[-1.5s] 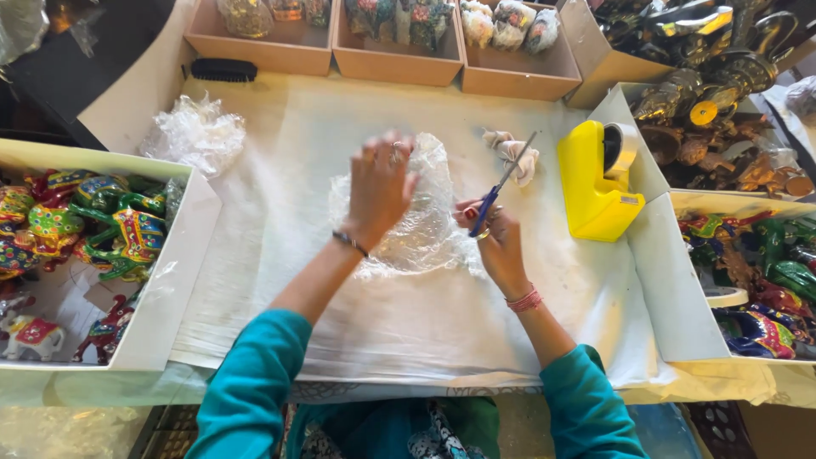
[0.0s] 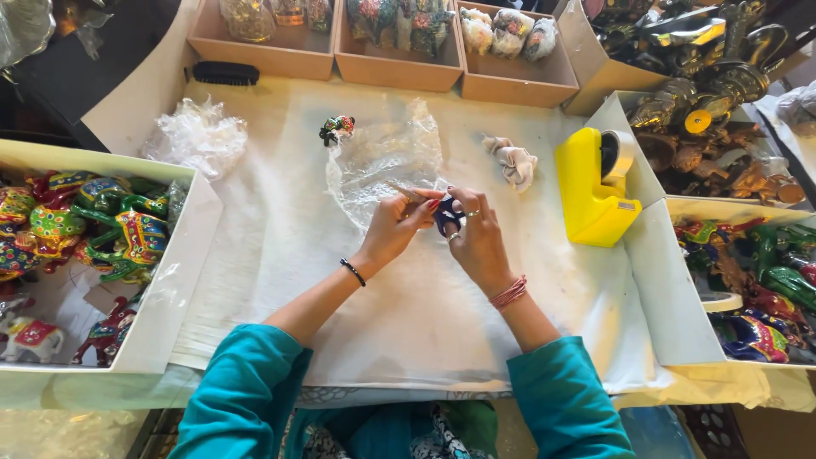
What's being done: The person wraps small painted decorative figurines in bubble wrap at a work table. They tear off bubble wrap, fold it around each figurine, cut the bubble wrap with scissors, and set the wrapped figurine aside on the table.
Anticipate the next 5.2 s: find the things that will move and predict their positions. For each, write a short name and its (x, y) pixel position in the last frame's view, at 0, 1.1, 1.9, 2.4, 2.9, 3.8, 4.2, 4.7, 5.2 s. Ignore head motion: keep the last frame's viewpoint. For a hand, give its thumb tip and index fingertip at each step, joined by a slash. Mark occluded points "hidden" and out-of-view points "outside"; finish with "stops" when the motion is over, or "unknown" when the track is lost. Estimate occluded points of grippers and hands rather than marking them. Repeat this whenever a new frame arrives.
blue-handled scissors: (449, 214) (483, 261) (468, 247) (471, 234) (466, 243) (464, 230) (465, 224) (467, 224) (469, 212)
clear bubble wrap sheet: (386, 166) (384, 174) (390, 171) (391, 167) (394, 169) (396, 171) (396, 171) (395, 170) (413, 188)
left hand: (429, 201)/(438, 193) (432, 230)/(434, 213) (435, 227)/(436, 217) (431, 224)/(439, 221) (434, 226)/(441, 220) (438, 230)/(444, 225) (441, 234)/(447, 231) (438, 234)/(442, 231) (418, 219)/(400, 168)
right hand: (450, 223)/(452, 191) (499, 253)/(485, 273) (472, 244)/(468, 246) (484, 229)/(465, 247) (463, 243)/(461, 243) (463, 240)/(462, 239) (468, 224)/(460, 232) (464, 229)/(463, 233) (469, 235)/(482, 214)

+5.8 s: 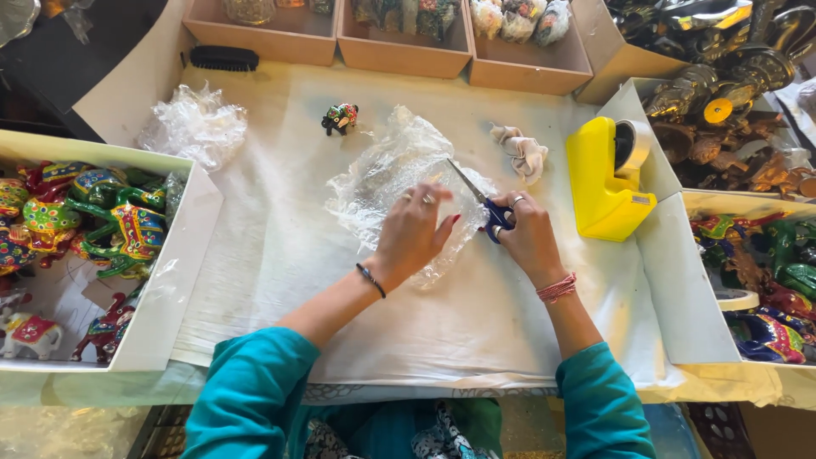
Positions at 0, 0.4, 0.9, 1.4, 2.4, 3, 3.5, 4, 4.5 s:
blue-handled scissors: (486, 203) (489, 220) (483, 218) (486, 221) (469, 204) (464, 191) (467, 194) (460, 204) (462, 206)
clear bubble wrap sheet: (405, 182) (404, 187) (406, 190) (406, 190) (408, 189) (407, 188) (421, 213) (409, 221) (409, 225)
left hand: (457, 225)/(444, 185) (469, 248)/(415, 166) (467, 248)/(415, 165) (467, 248)/(416, 165) (469, 251)/(414, 165) (470, 243)/(410, 163) (419, 196)/(390, 154) (396, 173)/(376, 180) (392, 142)/(386, 147)
right hand: (496, 226)/(497, 204) (486, 244)/(501, 224) (482, 244)/(502, 220) (474, 250)/(499, 227) (457, 232)/(485, 213) (452, 214)/(478, 193) (452, 222)/(480, 196) (454, 231)/(473, 201) (457, 230)/(475, 203)

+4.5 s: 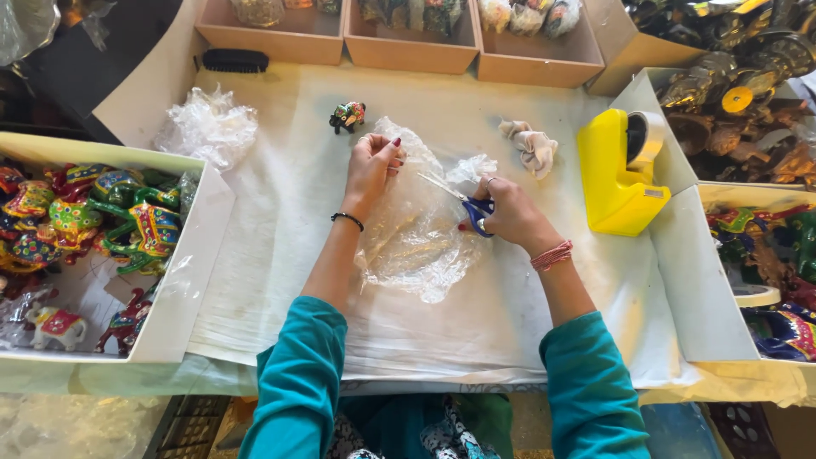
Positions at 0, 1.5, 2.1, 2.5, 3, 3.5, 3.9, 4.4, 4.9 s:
clear bubble wrap sheet: (416, 223) (408, 214) (411, 221) (411, 225) (409, 226) (408, 218) (401, 203) (396, 206) (399, 214)
crumpled bubble wrap offcut: hidden hidden hidden hidden hidden (439, 131) (419, 114) (411, 116) (413, 124)
left hand: (397, 141)/(392, 146) (392, 141)/(412, 117) (416, 148)/(414, 149) (426, 156)/(433, 161) (431, 161)/(434, 162) (448, 156)/(444, 94) (398, 149)/(385, 128) (412, 159)/(407, 112) (421, 168)/(421, 111)
right hand: (463, 227)/(481, 200) (464, 221)/(486, 197) (452, 227)/(479, 197) (447, 221)/(475, 190) (441, 227)/(471, 190) (455, 212)/(479, 189) (460, 219)/(478, 196) (458, 223)/(473, 196) (447, 242)/(463, 199)

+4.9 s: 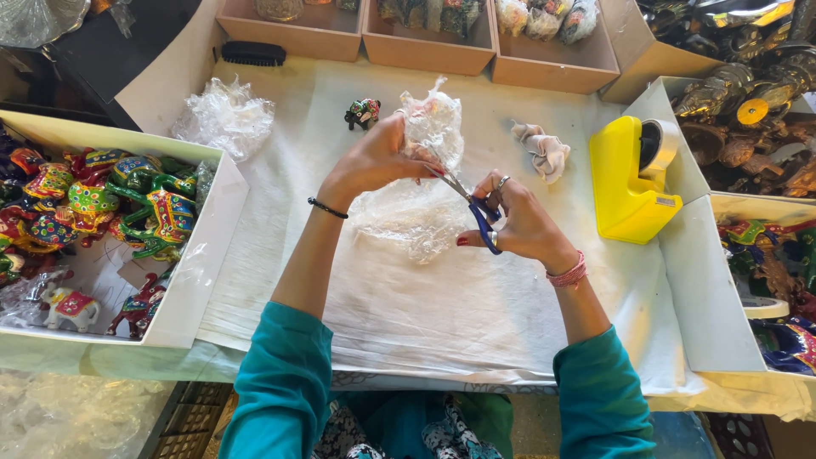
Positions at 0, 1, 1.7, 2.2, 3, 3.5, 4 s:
blue-handled scissors: (472, 201) (473, 201) (475, 203) (473, 202) (469, 204) (471, 200) (551, 162)
clear bubble wrap sheet: (413, 214) (415, 217) (418, 220) (416, 224) (418, 227) (422, 229) (432, 218)
crumpled bubble wrap offcut: (431, 125) (430, 153) (463, 149) (460, 159) (447, 174) (443, 173) (441, 178)
left hand: (438, 169)/(440, 113) (444, 182)/(438, 99) (451, 199)/(450, 102) (451, 204)/(453, 112) (456, 199)/(437, 192) (455, 200)/(447, 188) (448, 201)/(451, 174)
right hand: (460, 243)/(478, 202) (458, 243)/(479, 198) (460, 245)/(481, 203) (468, 240)/(478, 205) (464, 241)/(471, 209) (467, 229)/(471, 200) (545, 187)/(532, 167)

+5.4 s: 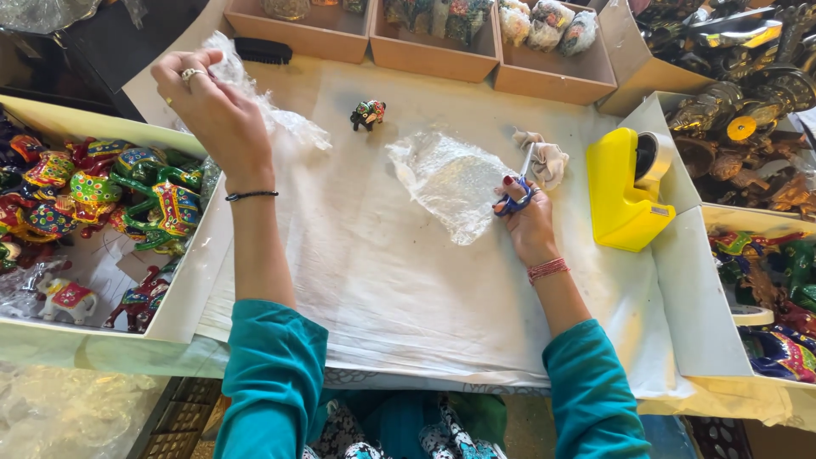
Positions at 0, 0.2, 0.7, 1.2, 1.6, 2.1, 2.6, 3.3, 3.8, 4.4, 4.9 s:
blue-handled scissors: (520, 184) (518, 184) (516, 187) (560, 170) (471, 206) (468, 208) (468, 209) (466, 207) (464, 209) (489, 190) (477, 199)
clear bubble wrap sheet: (449, 182) (449, 182) (449, 182) (467, 182) (464, 173) (469, 176) (466, 177) (458, 174) (460, 170) (445, 183) (453, 177)
crumpled bubble wrap offcut: (255, 99) (262, 107) (279, 124) stops
left hand: (216, 83)/(219, 63) (257, 92)/(254, 93) (385, 119)/(343, 133) (414, 180)/(403, 185) (410, 172)/(401, 176) (409, 147)/(399, 164) (413, 199)/(406, 200) (403, 211)/(393, 189) (413, 230)/(404, 207) (391, 191)/(394, 181) (445, 249)/(456, 221)
right hand: (510, 181)/(512, 180) (508, 182)/(510, 181) (506, 184)/(508, 183) (532, 173)/(573, 160) (457, 221)/(460, 187) (455, 228)/(454, 208) (454, 225)/(457, 205) (453, 226)/(455, 205) (450, 226)/(453, 206) (479, 200)/(472, 185) (467, 206)/(461, 196)

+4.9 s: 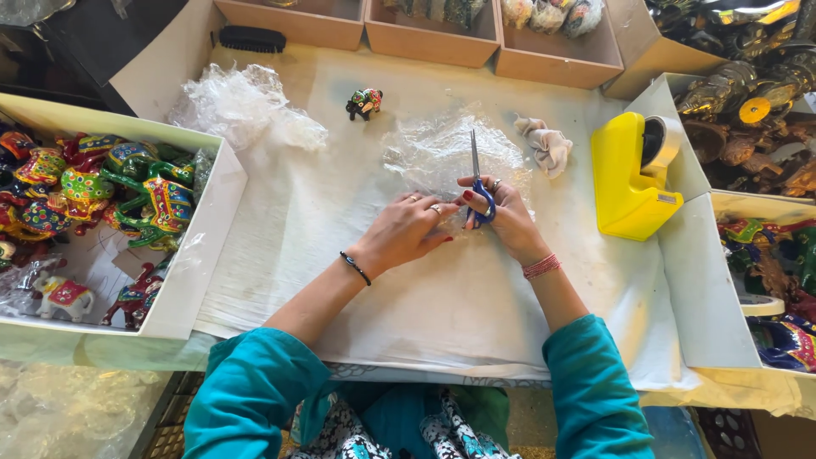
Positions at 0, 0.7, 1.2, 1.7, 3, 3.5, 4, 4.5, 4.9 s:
blue-handled scissors: (478, 186) (478, 186) (474, 187) (476, 186) (478, 186) (489, 176) (531, 164) (490, 165) (467, 178)
clear bubble wrap sheet: (453, 163) (452, 161) (451, 161) (440, 172) (431, 179) (430, 182) (460, 182) (450, 188) (452, 188)
left hand: (445, 238)/(456, 210) (448, 229)/(447, 224) (449, 237)/(452, 233) (477, 339)/(484, 339) (452, 298)/(439, 299) (418, 228)/(398, 194) (468, 256)/(456, 164) (469, 268)/(464, 170) (396, 148)/(374, 153)
right hand: (468, 193)/(461, 183) (468, 191)/(461, 183) (462, 194)/(459, 186) (465, 192)/(462, 183) (464, 190)/(461, 187) (471, 189)/(470, 173) (514, 177)/(546, 156) (485, 189)/(493, 161) (462, 198)/(465, 180)

